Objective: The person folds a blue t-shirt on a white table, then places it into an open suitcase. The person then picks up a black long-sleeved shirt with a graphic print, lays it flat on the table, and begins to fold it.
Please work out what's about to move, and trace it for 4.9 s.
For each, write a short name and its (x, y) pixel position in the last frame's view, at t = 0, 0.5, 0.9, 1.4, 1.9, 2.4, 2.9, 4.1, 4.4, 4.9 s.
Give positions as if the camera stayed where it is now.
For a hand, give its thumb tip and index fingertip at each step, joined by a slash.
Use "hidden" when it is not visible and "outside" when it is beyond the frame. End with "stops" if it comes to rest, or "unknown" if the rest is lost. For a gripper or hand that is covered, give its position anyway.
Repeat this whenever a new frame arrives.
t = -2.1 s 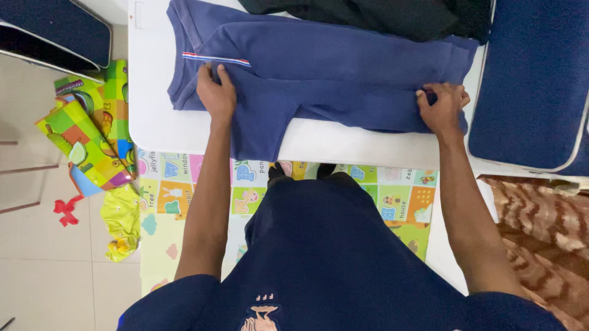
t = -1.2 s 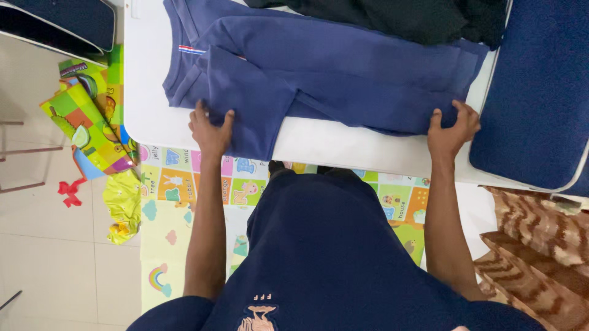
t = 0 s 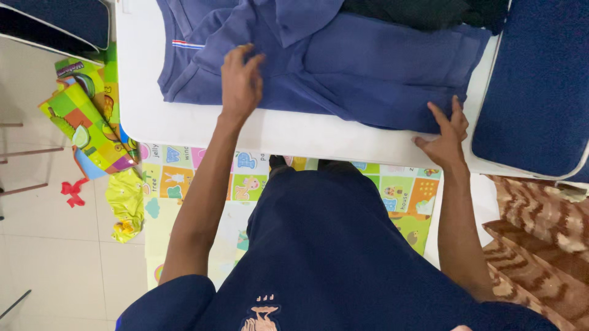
blue long-sleeved shirt: (320, 66) (321, 67) (317, 64) (316, 59) (310, 59) (306, 62) (300, 51) (296, 58) (297, 61) (293, 56)
left hand: (259, 77)/(264, 59) (310, 91)/(308, 86) (302, 85)/(300, 81) (310, 81)/(306, 74) (297, 78)/(304, 71) (302, 80)/(303, 66) (321, 84)/(313, 66) (168, 39)/(158, 41) (176, 36)/(163, 39) (174, 30)/(162, 32)
right hand: (417, 138)/(430, 106) (438, 125)/(444, 116) (433, 121)/(437, 112) (442, 118)/(452, 109) (437, 99)/(453, 83) (435, 84)/(452, 74) (446, 95)/(449, 94) (463, 73)/(473, 69) (460, 79)/(472, 72) (462, 61)/(471, 60)

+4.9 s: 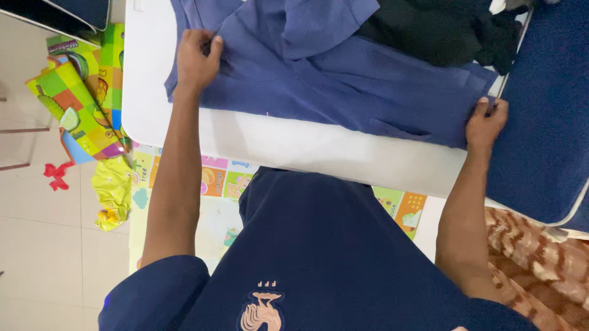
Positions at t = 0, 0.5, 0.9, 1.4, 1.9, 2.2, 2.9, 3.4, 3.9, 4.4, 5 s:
left hand: (220, 39)/(208, 39) (212, 35)/(206, 47) (272, 58)/(273, 50) (341, 85)/(342, 81) (335, 107)/(342, 92) (335, 114)/(337, 106) (350, 99)/(344, 87) (352, 79)/(342, 67) (340, 104)/(340, 89) (342, 117)/(342, 109) (349, 101)/(346, 95)
right hand: (482, 98)/(490, 98) (501, 97)/(500, 101) (470, 114)/(495, 99) (467, 128)/(481, 122) (481, 141)/(497, 121) (477, 146)/(486, 135) (478, 115)/(484, 109) (474, 116)/(482, 113) (471, 124)/(478, 132) (471, 133)/(471, 136) (492, 99)/(500, 87)

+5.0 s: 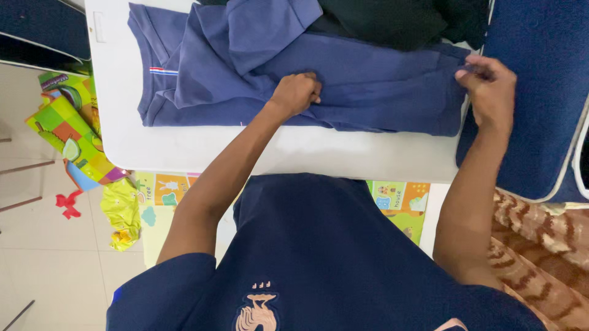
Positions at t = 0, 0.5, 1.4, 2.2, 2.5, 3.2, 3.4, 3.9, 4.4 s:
left hand: (319, 99)/(315, 94) (324, 79)/(316, 70) (332, 58)/(324, 55) (343, 93)/(350, 68) (344, 93)/(350, 69) (197, 91)/(181, 73) (194, 85)/(185, 77) (179, 67)/(175, 61) (199, 88)/(190, 91)
right hand: (461, 77)/(467, 64) (462, 48)/(462, 50) (462, 60)/(465, 65) (378, 87)/(392, 67) (406, 75)/(429, 57) (386, 72)/(400, 55) (309, 89)/(317, 66) (283, 87)/(287, 68) (280, 22)/(283, 18)

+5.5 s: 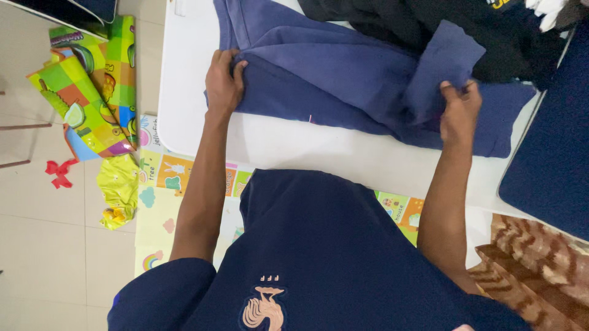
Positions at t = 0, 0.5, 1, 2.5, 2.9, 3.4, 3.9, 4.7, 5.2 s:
blue long-sleeved shirt: (366, 85) (364, 88) (365, 85) (382, 91) (380, 89) (374, 86) stops
left hand: (243, 60)/(237, 53) (205, 94)/(205, 85) (227, 91)/(219, 76) (294, 79)/(299, 77) (307, 68)/(311, 59) (337, 65)/(326, 52) (356, 45)/(338, 46) (351, 67)/(353, 50) (335, 90)/(335, 59)
right hand: (445, 83)/(451, 75) (431, 97)/(435, 88) (438, 93)/(444, 84) (535, 147)/(543, 134) (519, 137)/(520, 131) (519, 136)/(519, 129) (520, 126)/(520, 121) (509, 126)/(513, 124) (508, 124)/(513, 122)

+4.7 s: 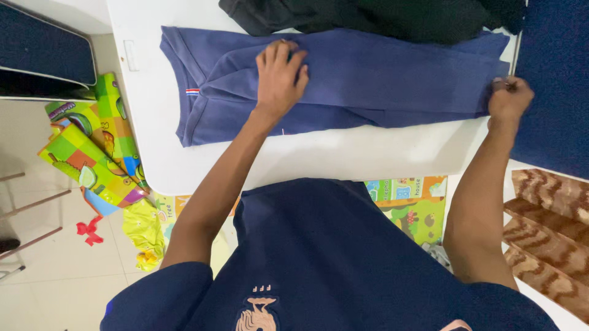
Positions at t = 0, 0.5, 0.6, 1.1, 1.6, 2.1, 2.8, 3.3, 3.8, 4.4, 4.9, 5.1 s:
blue long-sleeved shirt: (339, 81) (335, 83) (337, 84) (322, 100) (326, 99) (329, 96) (330, 98) (332, 101) (330, 102) (331, 95) stops
left hand: (305, 70)/(302, 53) (298, 95)/(289, 66) (288, 94)/(277, 65) (265, 102)/(256, 80) (329, 62)/(339, 42) (330, 49)/(320, 39) (316, 47)/(306, 39) (313, 58)/(310, 40) (319, 125)/(321, 87) (317, 84)/(310, 49) (294, 108)/(285, 82) (287, 110)/(276, 82)
right hand: (497, 80)/(501, 76) (494, 78)/(499, 74) (493, 78)/(498, 75) (478, 96)/(481, 97) (487, 96)/(490, 95) (485, 98)/(489, 95) (486, 94)/(486, 94) (482, 90)/(482, 90) (434, 89)/(440, 79) (332, 102)/(351, 74) (331, 101)/(351, 74) (326, 103)/(351, 74)

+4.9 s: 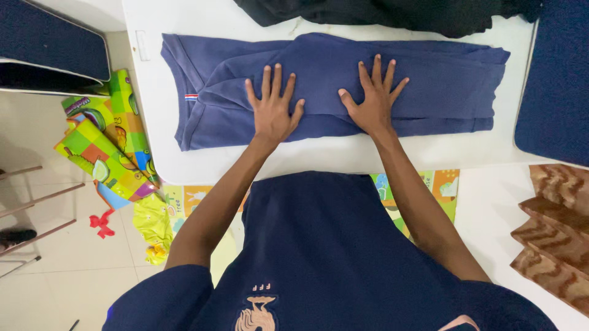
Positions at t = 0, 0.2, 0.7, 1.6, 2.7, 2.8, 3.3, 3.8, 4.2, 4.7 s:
left hand: (302, 102)/(294, 75) (295, 104)/(284, 76) (294, 88)/(283, 63) (302, 83)/(299, 55) (299, 105)/(294, 80) (287, 100)/(280, 75) (261, 96)/(241, 67) (277, 101)/(258, 75) (280, 97)/(261, 70) (280, 98)/(262, 71)
right hand: (341, 95)/(361, 66) (336, 96)/(361, 66) (335, 83)/(360, 55) (343, 79)/(360, 55) (369, 88)/(381, 66) (366, 85)/(379, 64) (381, 79)/(393, 60) (445, 87)/(452, 73) (477, 85)/(497, 76) (481, 87)/(489, 91)

